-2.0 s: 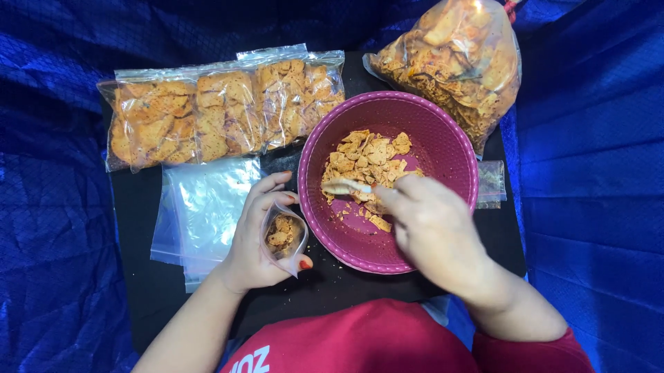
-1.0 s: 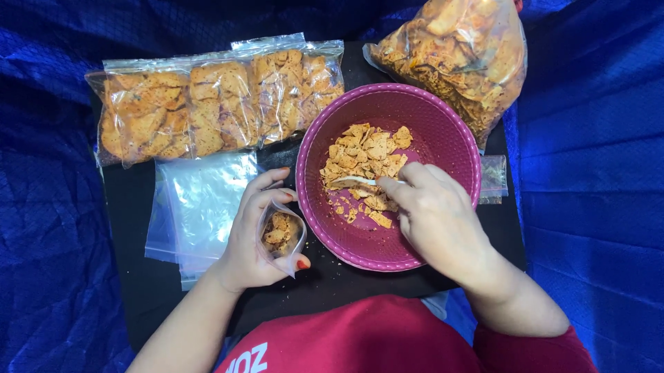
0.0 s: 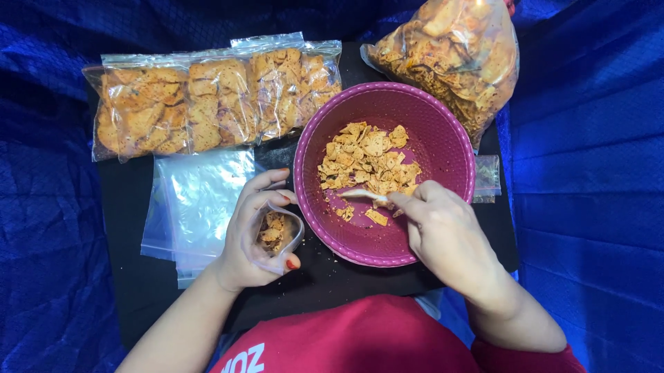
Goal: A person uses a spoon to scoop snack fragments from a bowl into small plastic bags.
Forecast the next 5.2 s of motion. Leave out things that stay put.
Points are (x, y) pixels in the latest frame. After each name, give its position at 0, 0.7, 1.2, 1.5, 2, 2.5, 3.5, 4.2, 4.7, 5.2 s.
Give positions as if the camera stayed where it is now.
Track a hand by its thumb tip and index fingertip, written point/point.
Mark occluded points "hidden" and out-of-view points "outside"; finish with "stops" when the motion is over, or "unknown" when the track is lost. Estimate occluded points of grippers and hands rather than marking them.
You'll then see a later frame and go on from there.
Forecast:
white plastic spoon: (371, 196) (371, 203) (380, 193) (377, 205) (404, 223) (380, 216) (403, 216) (366, 205) (357, 199) (368, 203)
left hand: (308, 265)/(286, 205) (315, 272)/(295, 206) (309, 272)/(297, 203) (308, 272)/(296, 202) (309, 271)/(297, 202) (309, 271)/(297, 203) (308, 271)/(296, 202) (313, 270)/(293, 206) (315, 274)/(293, 204) (310, 281)/(296, 201)
right hand: (413, 209)/(390, 204) (415, 217)/(389, 211) (420, 213)/(399, 195) (420, 220)/(394, 204) (436, 243)/(415, 223) (423, 234)/(400, 219) (448, 236)/(422, 216) (405, 212)/(386, 206) (398, 201)/(375, 194) (439, 214)/(401, 198)

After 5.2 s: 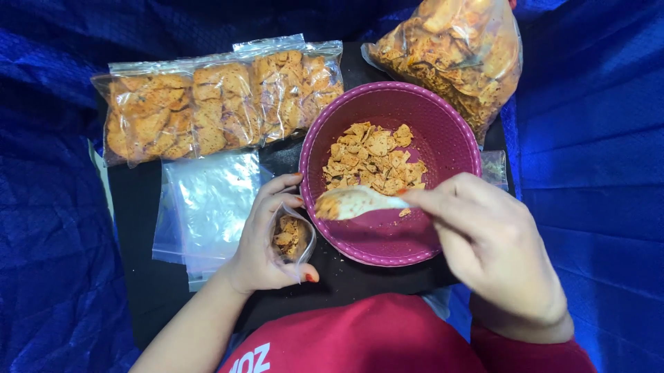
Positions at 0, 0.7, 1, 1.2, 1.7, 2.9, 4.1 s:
white plastic spoon: (371, 202) (378, 196) (360, 195) (356, 192) (359, 202) (388, 198) (373, 176)
right hand: (443, 211)/(404, 196) (418, 218)/(399, 197) (398, 209)/(380, 200) (398, 205)/(378, 196) (401, 205)/(381, 200) (430, 215)/(407, 199) (415, 183)/(391, 176)

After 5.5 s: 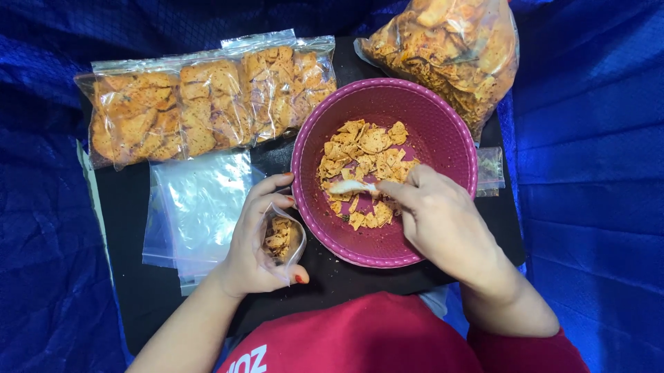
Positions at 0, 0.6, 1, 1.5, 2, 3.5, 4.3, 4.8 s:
white plastic spoon: (360, 188) (375, 179) (353, 181) (356, 201) (360, 211) (368, 193) (382, 190) (414, 134)
right hand: (403, 201)/(379, 186) (415, 200)/(394, 182) (394, 193)/(371, 185) (399, 203)/(374, 198) (408, 207)/(381, 203) (405, 198)/(398, 195) (428, 203)/(401, 195) (444, 163)/(433, 152)

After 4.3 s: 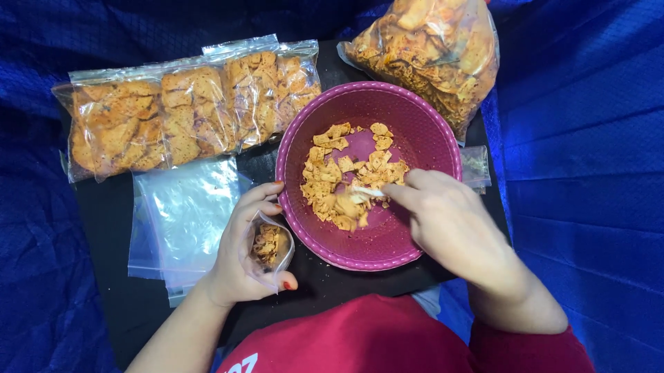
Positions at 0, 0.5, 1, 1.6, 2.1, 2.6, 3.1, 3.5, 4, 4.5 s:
white plastic spoon: (369, 193) (399, 136) (368, 164) (411, 144) (413, 145) (371, 152) (362, 152) (359, 153) (338, 204) (385, 148)
right hand: (415, 204)/(388, 197) (429, 164)/(419, 153) (410, 174)/(384, 160) (442, 163)/(437, 162) (446, 168)/(440, 163) (408, 164)/(391, 153) (403, 163)/(382, 151) (402, 163)/(383, 151) (408, 215)/(370, 199) (431, 166)/(410, 143)

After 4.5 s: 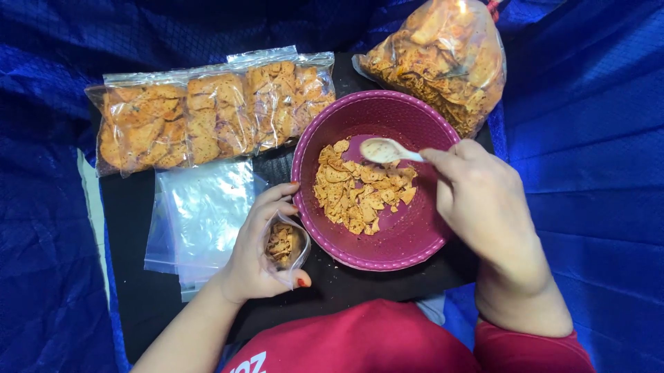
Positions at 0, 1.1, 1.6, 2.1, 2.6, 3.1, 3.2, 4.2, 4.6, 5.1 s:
white plastic spoon: (396, 152) (402, 142) (368, 169) (372, 164) (372, 167) (362, 185) (340, 219) (400, 166) (384, 149) (372, 149)
right hand: (441, 171)/(420, 149) (440, 157)/(422, 149) (408, 179)/(386, 173) (413, 177)/(393, 168) (418, 178)/(395, 168) (428, 200)/(391, 184) (412, 225)/(370, 210) (439, 180)/(415, 163) (411, 165)/(397, 147) (412, 169)/(389, 156)

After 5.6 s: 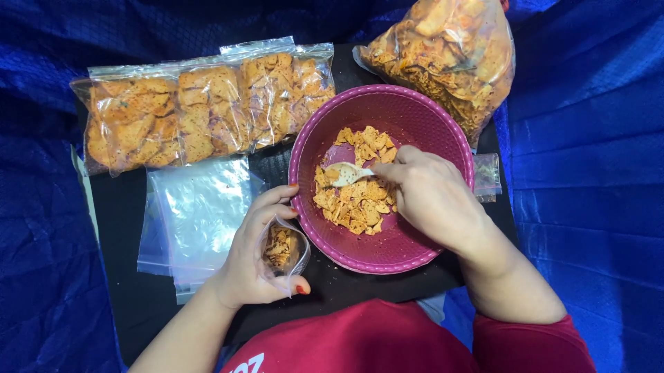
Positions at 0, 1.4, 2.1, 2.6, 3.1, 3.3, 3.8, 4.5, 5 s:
white plastic spoon: (355, 173) (355, 175) (352, 171) (349, 175) (354, 183) (371, 201) (349, 146) (370, 209) (364, 214)
pile of orange snack fragments: (358, 186) (359, 187) (357, 184) (356, 185) (358, 184) (367, 182) (368, 186) (377, 185) (376, 185)
right hand: (402, 178)/(374, 174) (421, 186)/(386, 173) (402, 193)/(366, 167) (393, 192)/(362, 169) (398, 199)/(364, 178) (407, 206)/(382, 196) (395, 158)/(368, 137) (415, 208)/(389, 212) (406, 205)/(383, 207)

